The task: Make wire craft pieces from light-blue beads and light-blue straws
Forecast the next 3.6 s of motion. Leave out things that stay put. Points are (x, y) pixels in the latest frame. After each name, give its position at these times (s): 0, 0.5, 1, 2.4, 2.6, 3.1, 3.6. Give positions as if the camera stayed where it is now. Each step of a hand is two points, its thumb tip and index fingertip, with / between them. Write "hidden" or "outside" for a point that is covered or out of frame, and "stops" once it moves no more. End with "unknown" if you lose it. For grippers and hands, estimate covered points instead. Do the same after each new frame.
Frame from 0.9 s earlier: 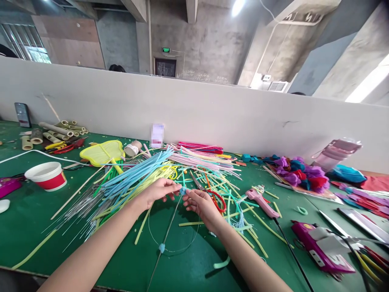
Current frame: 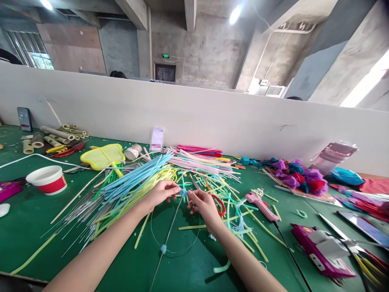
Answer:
wire hoop on a stem with light-blue beads: (173, 221) (171, 225) (168, 209) (211, 206) (188, 209) (189, 204) (183, 212)
left hand: (183, 188)/(180, 192) (183, 192)/(177, 196) (174, 177)/(171, 181) (182, 175)/(181, 171) (184, 172)/(182, 168) (177, 189)/(174, 192) (179, 186)/(178, 189)
right hand: (187, 190)/(190, 198) (184, 193)/(188, 200) (193, 186)/(186, 193) (198, 193)/(194, 193) (199, 190)/(193, 198) (202, 185)/(194, 188) (192, 193)/(192, 186)

